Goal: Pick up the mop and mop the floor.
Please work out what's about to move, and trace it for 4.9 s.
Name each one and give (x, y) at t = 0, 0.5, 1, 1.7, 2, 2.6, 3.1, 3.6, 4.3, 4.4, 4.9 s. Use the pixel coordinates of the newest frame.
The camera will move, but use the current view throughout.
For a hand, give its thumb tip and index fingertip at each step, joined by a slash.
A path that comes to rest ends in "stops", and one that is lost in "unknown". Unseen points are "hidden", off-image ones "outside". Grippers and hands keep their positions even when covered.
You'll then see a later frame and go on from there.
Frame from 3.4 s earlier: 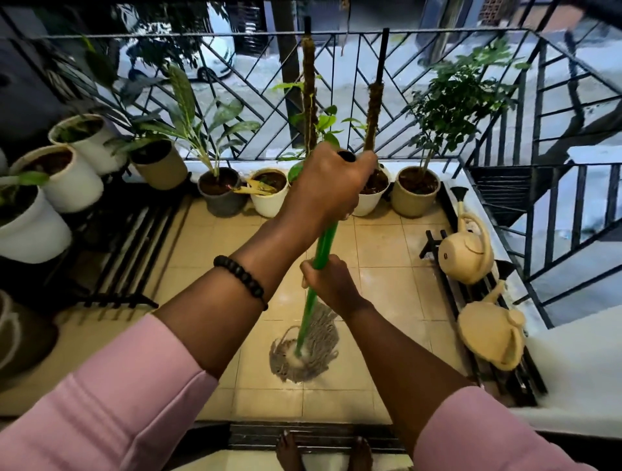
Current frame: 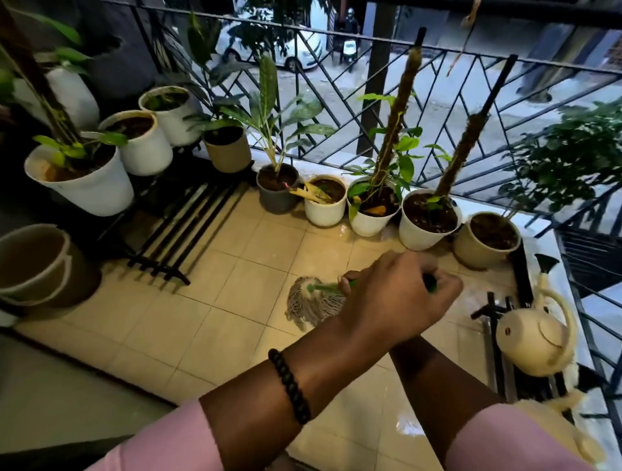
green-handled string mop: (330, 288) (360, 251) (401, 297) (407, 241) (401, 214) (330, 190) (338, 183) (259, 178) (235, 172) (240, 171) (216, 168)
left hand: (449, 274)/(428, 296) (417, 278)/(397, 291) (463, 198)/(436, 223) (422, 123)/(418, 139) (409, 90)/(406, 104) (349, 43)/(347, 63) (331, 67)/(329, 84) (243, 59)/(247, 77) (183, 45)/(186, 59) (189, 52)/(192, 66) (152, 75)/(156, 89)

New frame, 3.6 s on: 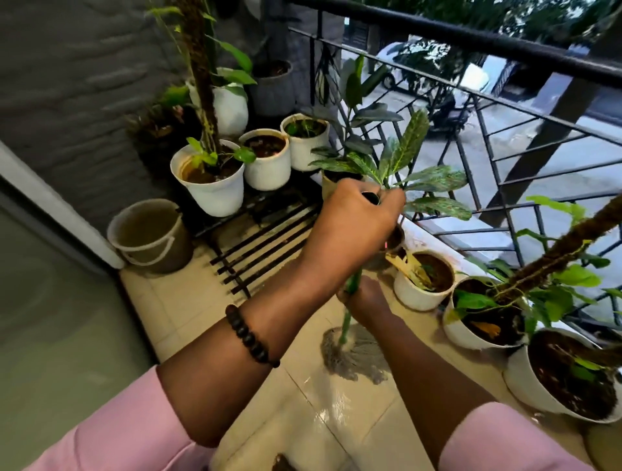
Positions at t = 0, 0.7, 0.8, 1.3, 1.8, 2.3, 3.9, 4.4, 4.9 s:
green-handled string mop: (348, 316) (322, 296) (329, 292) (305, 269) (224, 276) (229, 279) (100, 220) (65, 177) (99, 170)
left hand: (392, 191)/(387, 221) (320, 148)/(314, 172) (324, 155)/(318, 181) (274, 163)/(270, 185) (200, 119)/(201, 140) (191, 141)/(198, 162) (73, 115)/(79, 133) (75, 98)/(78, 120) (46, 69)/(60, 101)
right hand: (339, 289)/(343, 294) (318, 287)/(325, 285) (324, 282)/(333, 282) (299, 261)/(306, 261) (221, 274)/(226, 276) (218, 288)/(226, 285) (97, 219)/(101, 221) unknown

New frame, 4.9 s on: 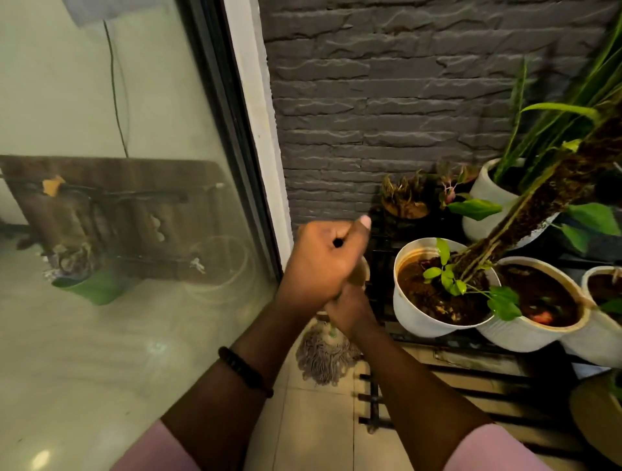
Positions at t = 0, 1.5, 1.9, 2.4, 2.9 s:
green-handled string mop: (330, 335) outside outside outside hidden
left hand: (365, 219)/(350, 265) (294, 277)/(278, 341) (293, 409)/outside unknown
right hand: (318, 293)/(323, 293) (285, 381)/(295, 392) outside outside outside

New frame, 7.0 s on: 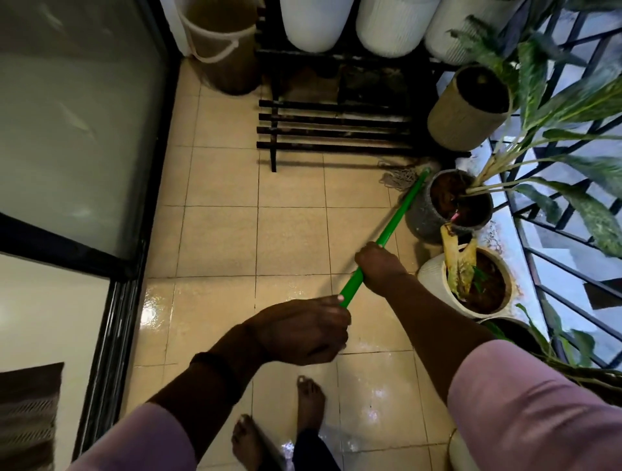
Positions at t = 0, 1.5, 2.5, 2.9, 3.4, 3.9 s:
green-handled string mop: (384, 238) (365, 244) (386, 408) outside outside outside
left hand: (341, 341)/(336, 340) (254, 243)/(199, 274) unknown
right hand: (363, 271)/(360, 260) (320, 250)/(318, 258) (359, 328)/(371, 320) (365, 346)/(377, 339) (382, 379)/(391, 377) outside/(416, 462)

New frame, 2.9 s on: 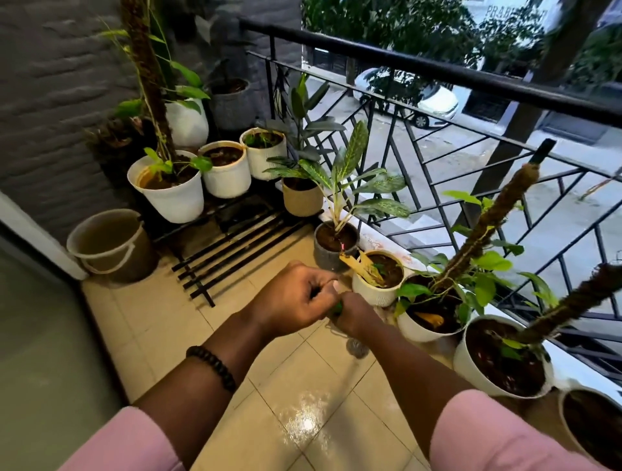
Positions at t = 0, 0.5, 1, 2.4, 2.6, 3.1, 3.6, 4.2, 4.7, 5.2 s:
green-handled string mop: (337, 308) (351, 317) (369, 339) outside outside outside outside (373, 344) (246, 321) (174, 239)
left hand: (339, 278)/(325, 302) (351, 296)/(335, 318) (371, 284)/(362, 320) outside outside outside outside (373, 268)/(359, 308) (301, 211)/(263, 237) (159, 111)/(159, 144)
right hand: (322, 313)/(327, 311) (338, 321)/(343, 321) (351, 335)/(358, 327) outside outside outside outside (358, 345)/(370, 342) (253, 292)/(258, 287) (175, 234)/(178, 238)

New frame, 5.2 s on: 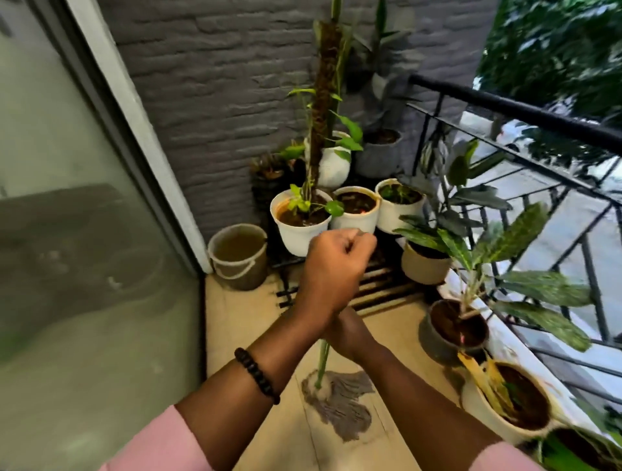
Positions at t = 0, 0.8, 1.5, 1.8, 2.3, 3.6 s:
green-handled string mop: (324, 354) (282, 272) (197, 190) (171, 154) (175, 150) (149, 150)
left hand: (367, 234)/(353, 267) (275, 177)/(274, 192) (162, 78)/(161, 89) (154, 35)/(152, 47) (169, 97)/(171, 113) (134, 123)/(121, 104)
right hand: (314, 323)/(315, 325) (262, 265)/(268, 273) (182, 180)/(188, 194) (163, 145)/(167, 155) (174, 143)/(171, 143) (138, 135)/(137, 136)

